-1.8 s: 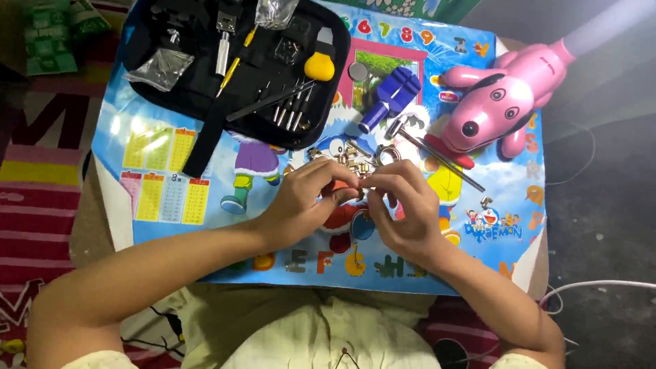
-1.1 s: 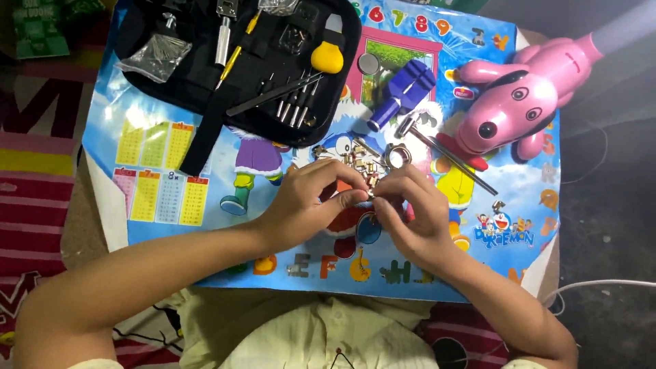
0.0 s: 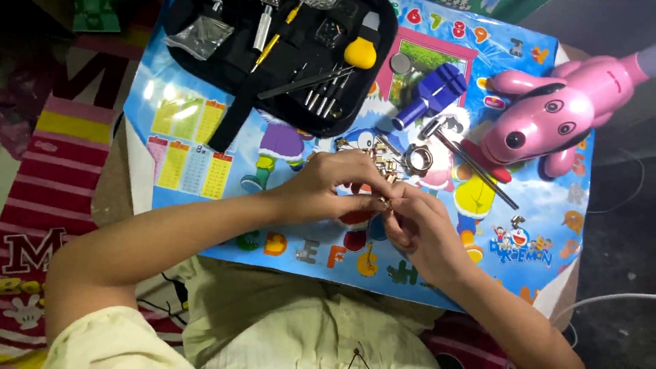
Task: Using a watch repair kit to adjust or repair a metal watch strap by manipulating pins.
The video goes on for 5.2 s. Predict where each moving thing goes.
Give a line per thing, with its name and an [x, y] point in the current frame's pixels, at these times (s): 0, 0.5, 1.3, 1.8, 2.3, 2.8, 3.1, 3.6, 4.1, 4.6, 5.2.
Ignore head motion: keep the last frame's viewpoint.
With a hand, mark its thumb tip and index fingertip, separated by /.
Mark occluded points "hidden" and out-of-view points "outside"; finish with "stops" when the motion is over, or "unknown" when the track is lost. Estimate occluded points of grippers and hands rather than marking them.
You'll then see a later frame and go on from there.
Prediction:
small metal watch strap link piece: [386, 203] [384, 191] [379, 179] [378, 169] [375, 158] [372, 153] [372, 152] [375, 159] stops
thin metal pin punch: [388, 144] [388, 144] [388, 144] [388, 144] [393, 144] [390, 171] [385, 172] [380, 176] stops
left hand: [387, 206]/[398, 196] [383, 191]/[389, 184] [369, 184]/[367, 181] [361, 159]/[363, 154] [370, 157]/[375, 158] [373, 147]/[384, 151] [370, 148]/[380, 149] [372, 155]/[379, 153] stops
right hand: [395, 205]/[381, 208] [383, 199]/[384, 188] [388, 186]/[387, 188] [410, 153]/[406, 143] [410, 144]/[402, 132] [405, 167]/[392, 158] [387, 178]/[389, 179] [384, 183]/[385, 191] [384, 186]/[383, 193] stops

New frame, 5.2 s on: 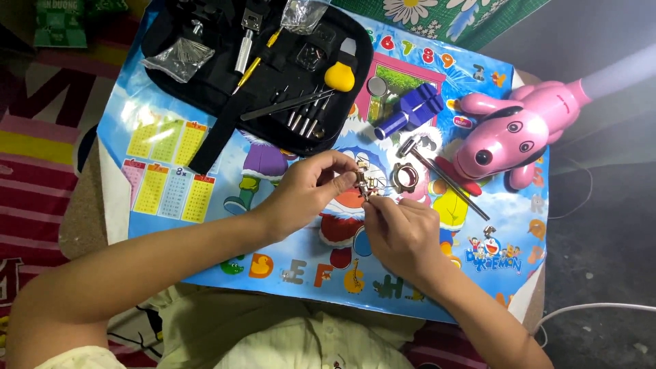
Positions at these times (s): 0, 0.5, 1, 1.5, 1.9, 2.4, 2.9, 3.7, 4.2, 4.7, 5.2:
small metal watch strap link piece: [361, 180] [361, 187] [360, 188] [369, 224] [310, 257] [310, 257] [332, 256] [359, 207] [361, 193] stops
thin metal pin punch: [366, 196] [364, 205] [357, 249] [353, 257] [355, 268] hidden hidden hidden hidden hidden hidden
left hand: [358, 173]/[362, 173] [354, 182]/[355, 184] [355, 182]/[356, 189] [364, 208]/[366, 216] [347, 206]/[351, 213] [304, 259]/[320, 242] [326, 254]/[337, 250] [350, 212]/[360, 200] [347, 192]/[357, 194] [348, 187]/[359, 180] [346, 186]/[351, 185]
right hand: [370, 204]/[369, 209] [368, 208]/[360, 214] [358, 209]/[352, 216] [363, 211]/[360, 221] [368, 204]/[359, 210] [358, 206]/[369, 215] [355, 210]/[365, 219] [379, 242]/[374, 238] [368, 213]/[361, 212] [366, 210]/[360, 205] [363, 212]/[360, 205]

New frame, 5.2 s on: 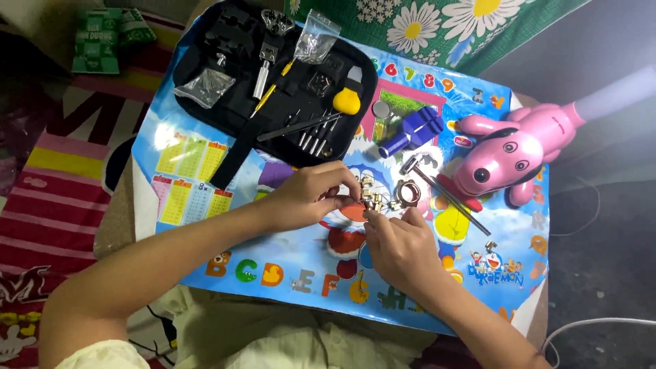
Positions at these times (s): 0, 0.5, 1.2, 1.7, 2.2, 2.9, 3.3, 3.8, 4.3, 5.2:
left hand: [353, 199]/[358, 198] [358, 200]/[357, 186] [362, 201]/[351, 193] [363, 203]/[344, 204] [361, 204]/[332, 209] [357, 205]/[332, 208] [359, 206]/[335, 209] [358, 199]/[337, 206] stops
right hand: [369, 223]/[366, 217] [370, 225]/[366, 223] [363, 227]/[358, 242] [357, 234]/[352, 247] [351, 234]/[350, 248] [352, 230]/[346, 245] [353, 231]/[348, 246] [356, 226]/[350, 243] stops

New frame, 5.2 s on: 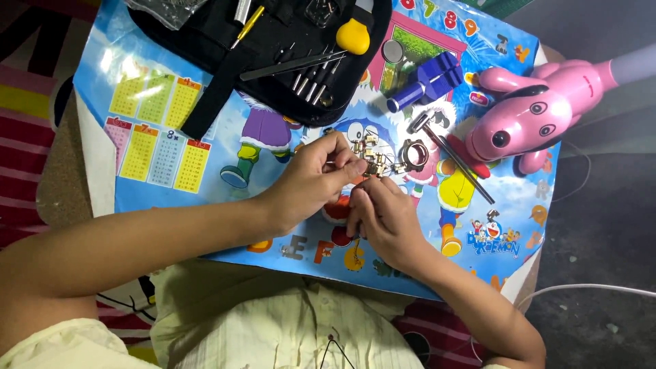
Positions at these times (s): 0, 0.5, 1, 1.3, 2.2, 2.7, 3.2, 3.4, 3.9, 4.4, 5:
small metal watch strap link piece: [370, 168] [370, 170] [371, 170] [372, 169] [370, 169] [369, 171] [372, 168] [375, 167] [382, 173] [381, 180] [388, 184]
left hand: [363, 160]/[342, 169] [363, 160]/[344, 169] [364, 161]/[343, 169] [364, 161]/[343, 170] [362, 160]/[344, 168] [362, 163]/[346, 159] [365, 162]/[346, 163] [373, 161]/[377, 152] [382, 170]/[395, 176] [385, 172]/[393, 174] [386, 177]/[399, 175]
right hand: [358, 190]/[349, 210] [357, 192]/[349, 211] [359, 192]/[348, 212] [358, 192]/[346, 210] [358, 191]/[347, 209] [362, 191]/[350, 208] [364, 190]/[355, 204] [366, 189]/[356, 202] [371, 193]/[358, 209] [379, 195]/[367, 212] [381, 194]/[370, 208]

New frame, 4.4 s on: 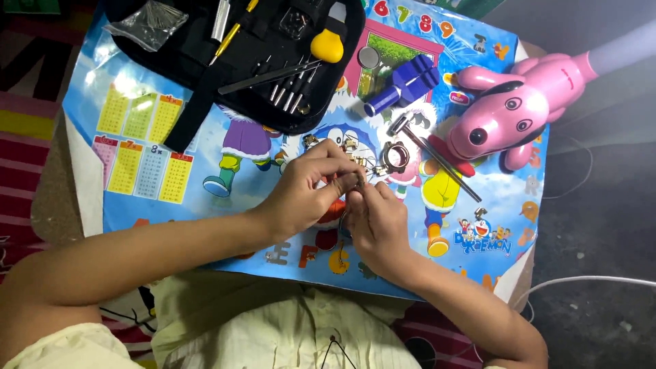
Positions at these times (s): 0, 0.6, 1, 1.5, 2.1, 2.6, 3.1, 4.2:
small metal watch strap link piece: [359, 182] [363, 186] [362, 201] [360, 193] [359, 183] [357, 176] [354, 176] [358, 173]
left hand: [360, 174]/[370, 176] [358, 178]/[371, 176] [349, 192]/[364, 195] [355, 205]/[373, 207] [349, 186]/[352, 181] [346, 177]/[351, 184] [350, 172]/[349, 185] [355, 166]/[357, 176]
right hand: [358, 197]/[349, 215] [358, 196]/[351, 211] [366, 209]/[344, 212] [360, 204]/[331, 209] [359, 209]/[341, 224] [347, 199]/[331, 216] [344, 197]/[331, 215] [352, 192]/[340, 215]

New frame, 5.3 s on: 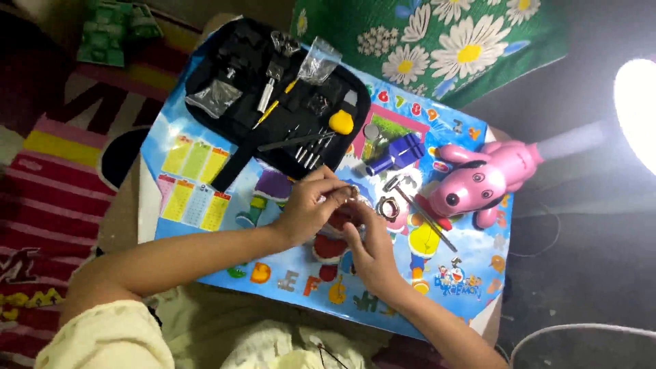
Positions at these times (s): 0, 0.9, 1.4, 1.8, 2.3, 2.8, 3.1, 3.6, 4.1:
small metal watch strap link piece: [354, 192] [364, 224] [360, 230] [357, 234] [354, 239] [356, 243] [351, 240] [343, 235] [335, 229]
left hand: [351, 192]/[353, 194] [358, 224]/[357, 223] [341, 229]/[350, 232] [347, 234]/[345, 228] [352, 237]/[353, 228] [353, 240]/[353, 235] [358, 242]/[350, 244] [356, 236]/[357, 237] [311, 244]/[327, 240]
right hand: [346, 222]/[343, 204] [397, 301]/[392, 298] [408, 314]/[397, 306] [405, 317]/[401, 310] [390, 332]/[400, 304] [400, 326]/[399, 306] [402, 327]/[399, 306] [392, 333]/[400, 305] [401, 333]/[398, 307]

